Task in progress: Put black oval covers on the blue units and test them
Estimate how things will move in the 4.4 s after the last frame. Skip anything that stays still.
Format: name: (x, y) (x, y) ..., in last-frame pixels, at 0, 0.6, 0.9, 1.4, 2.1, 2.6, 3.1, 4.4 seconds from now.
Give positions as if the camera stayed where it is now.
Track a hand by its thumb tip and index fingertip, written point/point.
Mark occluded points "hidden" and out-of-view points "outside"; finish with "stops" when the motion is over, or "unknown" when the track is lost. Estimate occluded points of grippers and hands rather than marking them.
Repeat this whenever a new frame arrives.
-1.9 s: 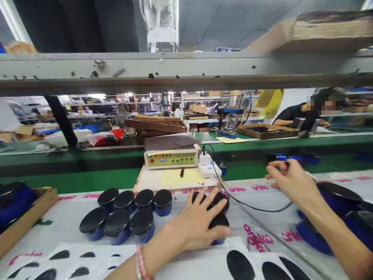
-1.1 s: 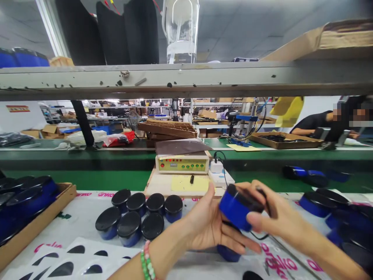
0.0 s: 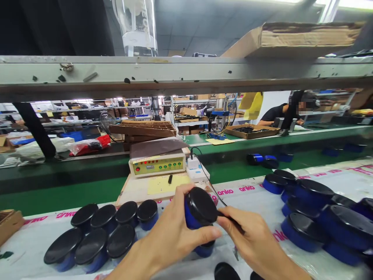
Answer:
blue unit with black top: (200, 209) (206, 205) (201, 206) (178, 181) (207, 228) (197, 239) stops
blue unit with black top: (183, 212) (183, 212) (183, 212) (183, 212) (183, 212) (179, 216) (179, 214) (144, 239)
blue unit with black top: (204, 247) (204, 247) (204, 247) (204, 247) (227, 233) (217, 233) stops
black test cable: (224, 205) (208, 181) (210, 186) (237, 209) (241, 212) (248, 216) stops
left hand: (214, 229)/(198, 189) (208, 231)/(224, 236) (200, 225)/(214, 230) (187, 199)/(189, 170) (222, 267)/(221, 231) (178, 269)/(171, 227) (172, 260)/(169, 224) (166, 254)/(153, 214)
right hand: (219, 216)/(218, 226) (222, 219)/(210, 214) (219, 223)/(212, 227) (250, 200)/(245, 193) (247, 194)/(248, 201) (183, 221)/(180, 200) (182, 221)/(174, 205) (158, 232)/(150, 221)

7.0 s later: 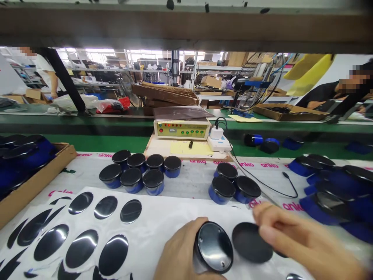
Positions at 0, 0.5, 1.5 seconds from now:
black oval cover: (252, 242) (214, 245) (215, 247)
right hand: (257, 228)/(262, 239) (219, 219)/(222, 235) (219, 222)/(231, 239)

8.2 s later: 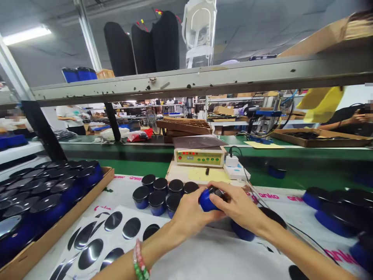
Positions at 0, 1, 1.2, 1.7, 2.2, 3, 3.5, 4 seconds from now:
blue unit with black top: (242, 229) (245, 223) (245, 226) (228, 192) (231, 194) (234, 195) (239, 200) (244, 183)
blue unit with black top: (211, 199) (190, 211) (190, 212) (190, 211) (190, 207) stops
blue unit with black top: (272, 220) hidden hidden hidden (252, 213) (259, 202) (253, 199) (251, 210)
left hand: (227, 216)/(218, 192) (208, 209)/(207, 195) (203, 207)/(200, 203) (202, 203)/(198, 201) (239, 211)/(233, 183) (237, 201)/(235, 182) (251, 209)/(238, 179) (251, 198)/(243, 157)
right hand: (212, 194)/(206, 188) (253, 237)/(237, 198) (248, 241)/(235, 208) (225, 194)/(227, 181) (245, 217)/(241, 195) (259, 207)/(250, 197) (247, 204)/(243, 184) unknown

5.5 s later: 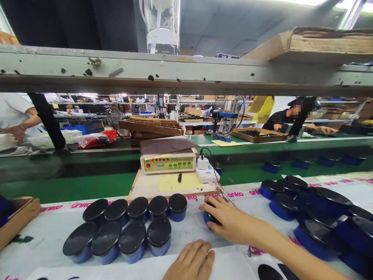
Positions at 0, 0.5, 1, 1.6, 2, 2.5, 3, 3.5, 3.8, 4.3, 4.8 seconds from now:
blue unit with black top: (213, 215) (214, 215) (214, 215) (213, 214) (200, 229) (185, 230) (187, 230) (187, 230) (187, 230) (190, 230) (191, 235)
blue unit with black top: (217, 171) (213, 165) (297, 192) hidden hidden hidden hidden hidden hidden hidden hidden
black oval cover: hidden hidden hidden hidden outside outside outside (155, 279) (193, 215) (192, 223) (191, 229)
right hand: (213, 226)/(198, 212) (211, 167)/(211, 162) (292, 195)/(288, 182) (213, 224)/(204, 209) (197, 231)/(190, 231) (170, 245)/(165, 225) outside outside (199, 207)/(206, 215) (199, 210)/(204, 223) (197, 216)/(202, 229)

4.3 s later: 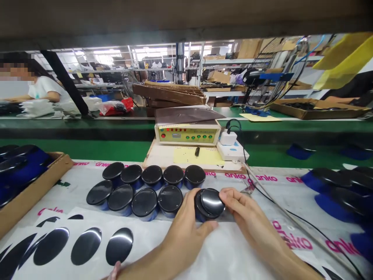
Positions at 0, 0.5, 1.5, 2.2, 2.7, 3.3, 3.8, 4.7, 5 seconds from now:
blue unit with black top: (207, 207) (207, 211) (209, 214) (212, 204) (203, 201) stops
black oval cover: (211, 202) (208, 208) (211, 212) (212, 202) (203, 197) stops
black oval cover: (119, 246) (119, 246) (119, 246) (119, 246) (121, 248) (182, 217) (205, 166) (199, 180) (198, 181)
left hand: (211, 221)/(202, 191) (215, 227)/(203, 196) (216, 230)/(204, 196) (194, 268)/(232, 214) (97, 250)/(111, 224) (100, 250)/(107, 226) (182, 181)/(183, 180) (189, 184)/(193, 170) (190, 183)/(193, 169)
right hand: (222, 191)/(226, 205) (218, 196)/(223, 210) (218, 202)/(227, 215) (205, 212)/(201, 185) outside (148, 218)/(157, 229) (205, 153)/(206, 162) (201, 164)/(205, 173) (200, 165)/(206, 173)

